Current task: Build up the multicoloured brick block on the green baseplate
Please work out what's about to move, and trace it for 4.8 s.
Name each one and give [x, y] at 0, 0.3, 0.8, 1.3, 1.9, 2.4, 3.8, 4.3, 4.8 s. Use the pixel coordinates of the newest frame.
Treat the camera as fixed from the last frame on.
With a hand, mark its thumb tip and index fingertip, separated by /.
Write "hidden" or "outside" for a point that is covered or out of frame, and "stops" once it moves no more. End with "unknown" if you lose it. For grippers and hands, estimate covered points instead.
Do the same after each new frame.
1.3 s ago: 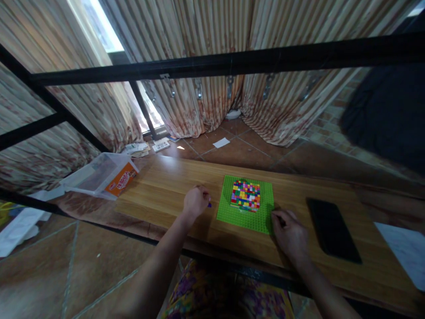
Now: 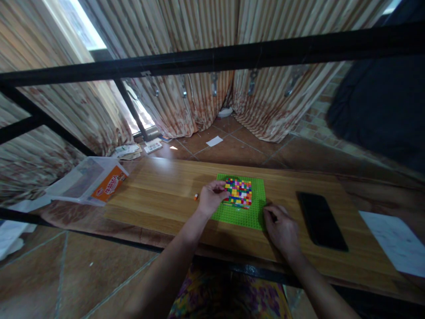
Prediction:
small white brick: [197, 195] [197, 195] [197, 195] hidden hidden [218, 223] [241, 225] [246, 207] [240, 194]
left hand: [230, 194]/[227, 186] [225, 190]/[224, 186] [225, 190]/[225, 186] [210, 184]/[212, 182] [197, 198]/[196, 199] [217, 222]/[218, 223] [224, 193]/[228, 194] [223, 196]/[227, 200] [224, 197]/[229, 198]
right hand: [266, 211]/[263, 211] [266, 211]/[262, 211] [266, 211]/[262, 212] [266, 211]/[263, 212] [266, 211]/[264, 211] [262, 217]/[260, 212] [244, 225]/[242, 224] [249, 210]/[247, 204] [242, 198]/[239, 196]

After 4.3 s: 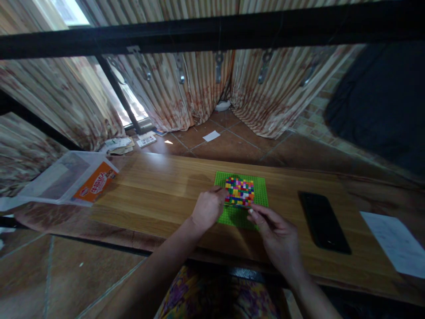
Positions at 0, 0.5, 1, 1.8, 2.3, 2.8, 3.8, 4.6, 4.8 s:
small white brick: [250, 211] [244, 197] [230, 194] hidden hidden hidden hidden hidden hidden
left hand: [224, 196]/[228, 201] [225, 197]/[229, 199] [225, 197]/[231, 197] [230, 192]/[227, 192] [199, 187]/[199, 191] [201, 205]/[203, 205] [221, 215]/[223, 211] [215, 210]/[216, 207] [214, 210]/[216, 207]
right hand: [253, 214]/[250, 207] [246, 200]/[241, 197] [232, 194]/[229, 194] [231, 194]/[230, 197] [263, 219]/[259, 217] [247, 235]/[243, 233] [223, 209]/[219, 211] [232, 193]/[231, 195] [232, 192]/[233, 193]

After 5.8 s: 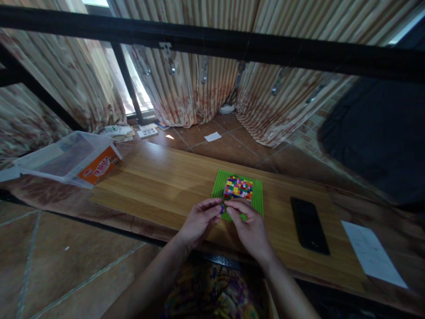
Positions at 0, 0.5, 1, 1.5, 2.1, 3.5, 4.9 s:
small purple brick: [222, 211] [227, 210] [231, 209] [220, 212] hidden [220, 209] hidden
left hand: [225, 208]/[223, 201] [230, 207]/[229, 203] [233, 207]/[231, 204] [224, 208]/[221, 206] [217, 208]/[215, 207] [223, 208]/[220, 204] [236, 213]/[235, 217]
right hand: [230, 208]/[224, 205] [228, 213]/[224, 207] [235, 211]/[232, 207] [246, 195]/[244, 191] [238, 192]/[235, 192] [235, 207]/[230, 204] [237, 217]/[231, 212]

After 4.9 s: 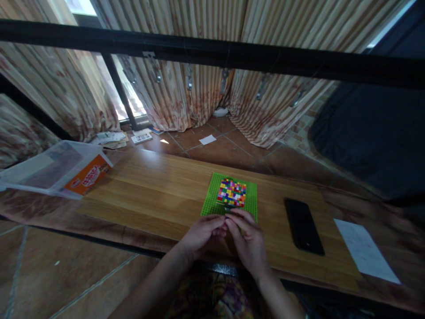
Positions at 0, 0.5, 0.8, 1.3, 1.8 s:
small purple brick: hidden hidden [234, 201] [229, 195] [230, 193]
left hand: [228, 219]/[228, 223] [229, 217]/[227, 225] [209, 209]/[210, 202] [207, 217]/[212, 212] [208, 217]/[212, 212]
right hand: [229, 222]/[224, 217] [231, 221]/[226, 218] [237, 200]/[235, 199] [232, 193]/[232, 194] [231, 192]/[230, 194]

